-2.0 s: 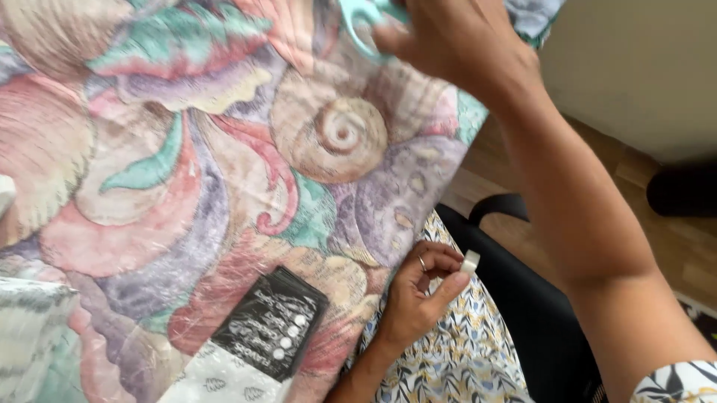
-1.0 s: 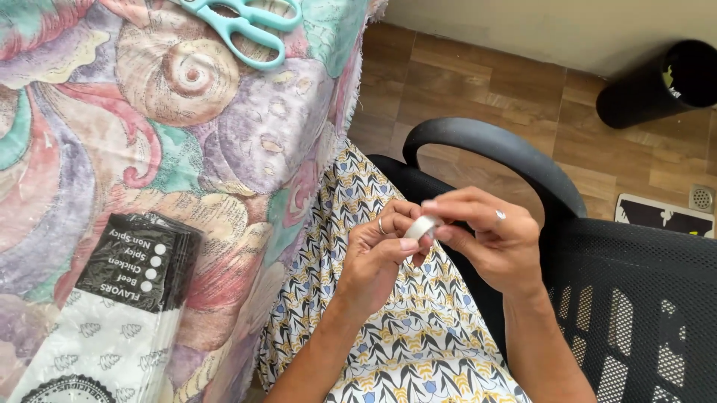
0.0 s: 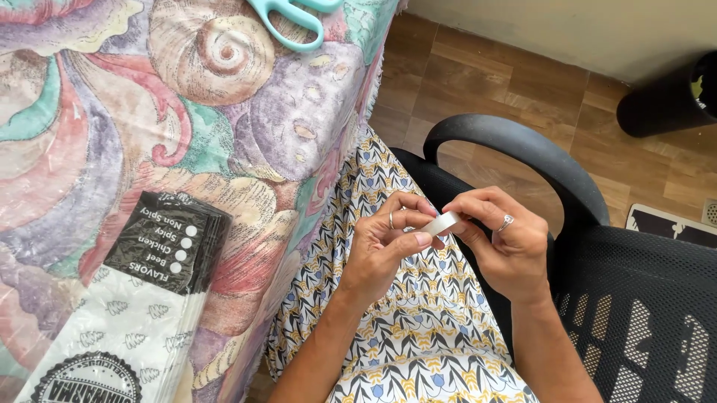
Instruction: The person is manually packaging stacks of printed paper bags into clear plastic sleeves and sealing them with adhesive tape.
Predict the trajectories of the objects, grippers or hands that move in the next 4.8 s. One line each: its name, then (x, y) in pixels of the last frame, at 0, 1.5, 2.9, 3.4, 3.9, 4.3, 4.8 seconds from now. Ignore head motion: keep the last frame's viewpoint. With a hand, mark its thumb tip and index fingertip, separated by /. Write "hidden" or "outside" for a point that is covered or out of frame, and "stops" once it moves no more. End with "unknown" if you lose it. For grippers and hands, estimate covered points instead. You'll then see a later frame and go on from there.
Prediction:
right hand: (449, 218)/(447, 213) (450, 216)/(444, 216) (442, 215)/(438, 210) (440, 227)/(442, 197) (445, 226)/(446, 218) (444, 225)/(443, 210) (444, 214)/(437, 217)

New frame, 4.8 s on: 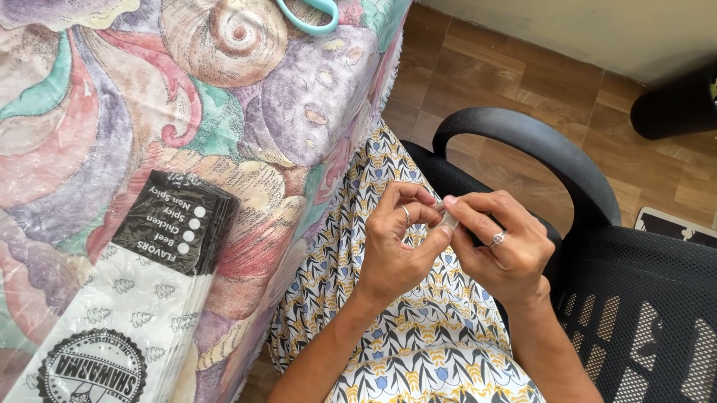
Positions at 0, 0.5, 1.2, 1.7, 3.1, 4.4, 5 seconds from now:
small roll of clear tape: (448, 223) (457, 214) (456, 209) (398, 169) (378, 171) (387, 170) (387, 168)
left hand: (445, 227)/(442, 227) (443, 234)/(446, 219) (449, 217)/(448, 215) (384, 188)/(389, 175) (372, 186)/(374, 182) (379, 192)/(383, 177) (379, 195)/(384, 178)
right hand: (454, 207)/(446, 209) (452, 203)/(462, 194) (465, 185)/(462, 192) (393, 140)/(398, 141) (387, 145)/(375, 158) (391, 148)/(392, 153) (386, 151)/(397, 148)

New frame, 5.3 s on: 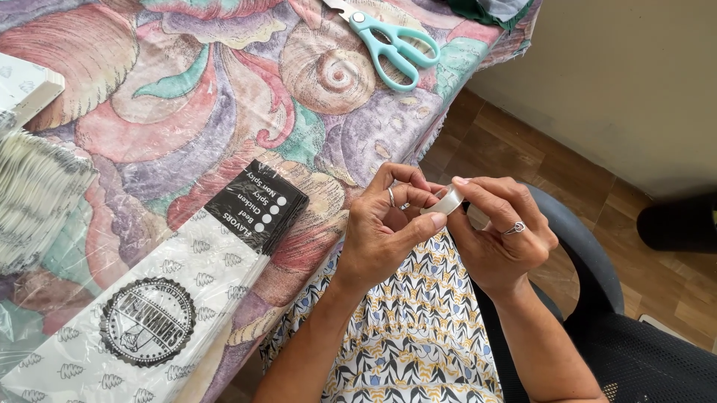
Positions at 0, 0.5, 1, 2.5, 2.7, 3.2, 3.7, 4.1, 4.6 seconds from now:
small roll of clear tape: (445, 203) (442, 205) (442, 207) (448, 208) (448, 209) (445, 197) (446, 214) stops
left hand: (440, 217)/(439, 211) (434, 222)/(439, 213) (435, 225)/(439, 214) (448, 225)/(446, 213) (446, 223)/(445, 215) (441, 215)/(441, 201) (440, 221)/(445, 219) (437, 225)/(441, 226) (436, 226)/(445, 221)
right hand: (449, 189)/(456, 188) (448, 191)/(453, 188) (448, 193)/(453, 190) (453, 194)/(462, 192) (454, 196)/(461, 194) (447, 219)/(457, 179) (450, 218)/(453, 207) (456, 212)/(451, 211) (451, 225)/(451, 215)

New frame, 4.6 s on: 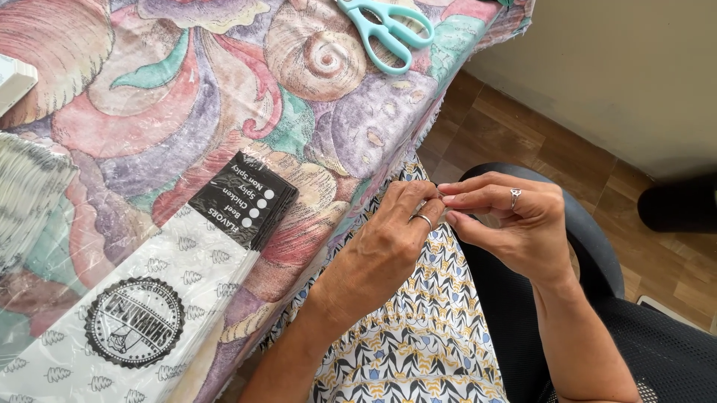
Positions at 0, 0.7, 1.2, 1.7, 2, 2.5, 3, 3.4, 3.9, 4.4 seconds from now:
small roll of clear tape: (443, 208) (445, 202) (438, 201) (442, 219) (444, 219) (443, 223) (447, 227) (459, 228) (503, 230) (519, 220)
left hand: (432, 217)/(441, 211) (426, 211)/(443, 200) (415, 213)/(436, 202) (420, 220)/(454, 207) (421, 219)/(455, 209) (426, 218)/(454, 207) (441, 218)/(458, 208) (453, 212)/(471, 205) (495, 227)/(505, 217) (512, 220)/(512, 224)
right hand: (447, 215)/(447, 205) (445, 210)/(449, 191) (458, 199)/(450, 187) (465, 216)/(458, 213) (471, 214)/(462, 210) (467, 219)/(462, 209) (475, 214)/(467, 212) (488, 207)/(485, 221) (530, 191)/(533, 205) (549, 184)/(555, 190)

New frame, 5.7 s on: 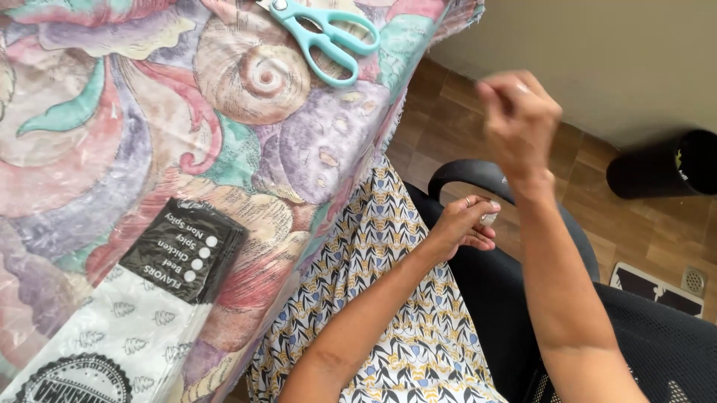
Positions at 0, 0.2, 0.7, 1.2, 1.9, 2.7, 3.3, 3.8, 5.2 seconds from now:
small roll of clear tape: (488, 216) (487, 220) (483, 230) (478, 233) (477, 241) (502, 240) (502, 231) (501, 228) (498, 256)
turquoise-handled scissors: (303, 20) (300, 20) (560, 128) (584, 261) (558, 261) (536, 194) (541, 149) (561, 134) (588, 228)
left hand: (497, 206)/(495, 209) (487, 212)/(494, 209) (491, 213)/(488, 215) (486, 217)/(490, 226) (491, 226)/(491, 230) (517, 236)/(518, 232) (513, 216)/(505, 227) (511, 213)/(503, 213) (515, 243)/(512, 242)
right hand: (482, 90)/(478, 92) (336, 55)/(345, 28) (592, 182)/(570, 173) (602, 290)/(624, 304) (575, 296)/(585, 298) (514, 236)/(533, 224) (526, 188)/(555, 178) (529, 174)/(554, 168) (580, 263)/(588, 252)

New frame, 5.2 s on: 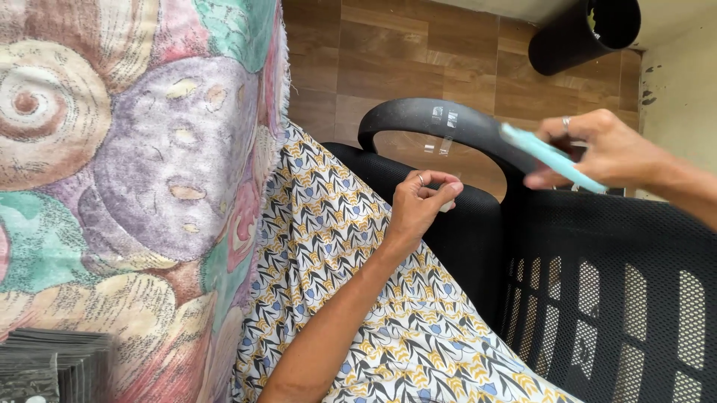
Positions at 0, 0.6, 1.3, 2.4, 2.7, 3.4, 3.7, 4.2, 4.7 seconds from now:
small roll of clear tape: (447, 203) (463, 180) (455, 178) (449, 207) (467, 213) (475, 184) (471, 181) (469, 187) (467, 198)
turquoise-handled scissors: (529, 146) (476, 104) (482, 53) (541, 187) (507, 145) (482, 96) (493, 65) (566, 152) (549, 183)
left hand: (460, 184)/(457, 183) (472, 186)/(463, 175) (463, 159)/(456, 154) (458, 186)/(457, 190) (478, 195)/(475, 189) (484, 168)/(474, 182) (482, 168)/(473, 174) (477, 179)/(473, 178) (474, 180)/(472, 182)
right hand: (528, 184)/(534, 169) (472, 146)/(496, 131) (471, 112)/(491, 95) (557, 210)/(587, 201) (497, 191)/(501, 167) (477, 131)/(505, 114) (480, 125)/(502, 103) (578, 179)/(590, 172) (561, 206)/(597, 196)

